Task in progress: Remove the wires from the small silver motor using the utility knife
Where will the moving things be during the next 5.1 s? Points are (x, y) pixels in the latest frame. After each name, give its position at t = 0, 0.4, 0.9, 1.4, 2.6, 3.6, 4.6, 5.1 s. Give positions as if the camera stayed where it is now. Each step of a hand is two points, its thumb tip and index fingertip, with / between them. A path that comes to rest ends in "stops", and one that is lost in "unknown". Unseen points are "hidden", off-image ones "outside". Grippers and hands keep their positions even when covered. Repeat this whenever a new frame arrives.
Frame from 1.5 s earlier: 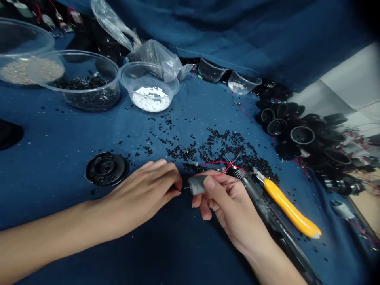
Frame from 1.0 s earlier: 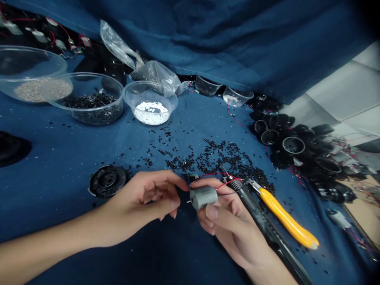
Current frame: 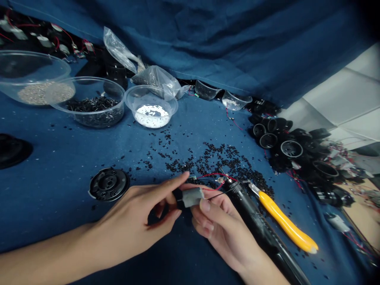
small silver motor with wires: (192, 197) (193, 197) (191, 203) (197, 192) (181, 206) (183, 203) stops
left hand: (173, 205)/(192, 174) (173, 199)/(189, 180) (171, 201)/(191, 171) (176, 202)/(187, 184) (172, 207)/(188, 185) (169, 209)/(186, 187) (169, 206)/(182, 199) (171, 206)/(182, 198)
right hand: (199, 204)/(186, 194) (202, 194)/(186, 189) (200, 196)/(183, 199) (204, 188)/(189, 185) (175, 217)/(173, 204) (176, 212)/(178, 209) stops

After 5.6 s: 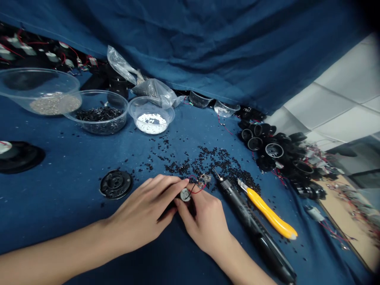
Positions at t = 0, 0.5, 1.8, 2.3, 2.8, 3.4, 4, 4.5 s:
small silver motor with wires: (185, 195) (185, 194) (182, 184) (194, 189) (204, 197) (203, 195) (193, 201) (176, 173)
yellow utility knife: (268, 212) (268, 212) (268, 212) (268, 212) (268, 212) (268, 212) (268, 212) (261, 203)
left hand: (173, 201)/(189, 183) (177, 202)/(188, 179) (178, 192)/(180, 183) (194, 201)/(195, 180) (194, 205)/(192, 216) (196, 216)/(196, 221) (200, 212)/(211, 202) (182, 165)/(187, 175)
right hand: (181, 199)/(181, 192) (180, 194)/(184, 182) (181, 189)/(186, 186) (197, 180)/(196, 197) (207, 190)/(205, 206) (210, 182)/(200, 207) (205, 194)/(178, 205) (270, 212)/(266, 201)

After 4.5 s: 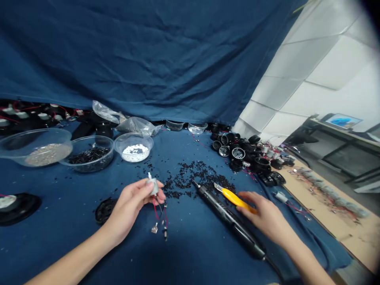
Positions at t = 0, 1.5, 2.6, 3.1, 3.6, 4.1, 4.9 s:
small silver motor with wires: (153, 187) (164, 207) (164, 207) (167, 207) (167, 210) (167, 209) (171, 215)
yellow utility knife: (236, 199) (203, 221) (203, 220) (216, 204) (207, 227) (206, 225) (217, 204)
left hand: (156, 180)/(163, 187) (170, 214)/(173, 195) (171, 212)/(173, 198) (171, 216)/(174, 202) (172, 216)/(176, 199) (172, 216)/(176, 199) (175, 223)/(180, 206)
right hand: (241, 204)/(239, 196) (204, 237)/(206, 213) (203, 233)/(204, 212) (216, 209)/(213, 205) (208, 238)/(207, 221) (207, 238)/(207, 220) (217, 210)/(215, 208)

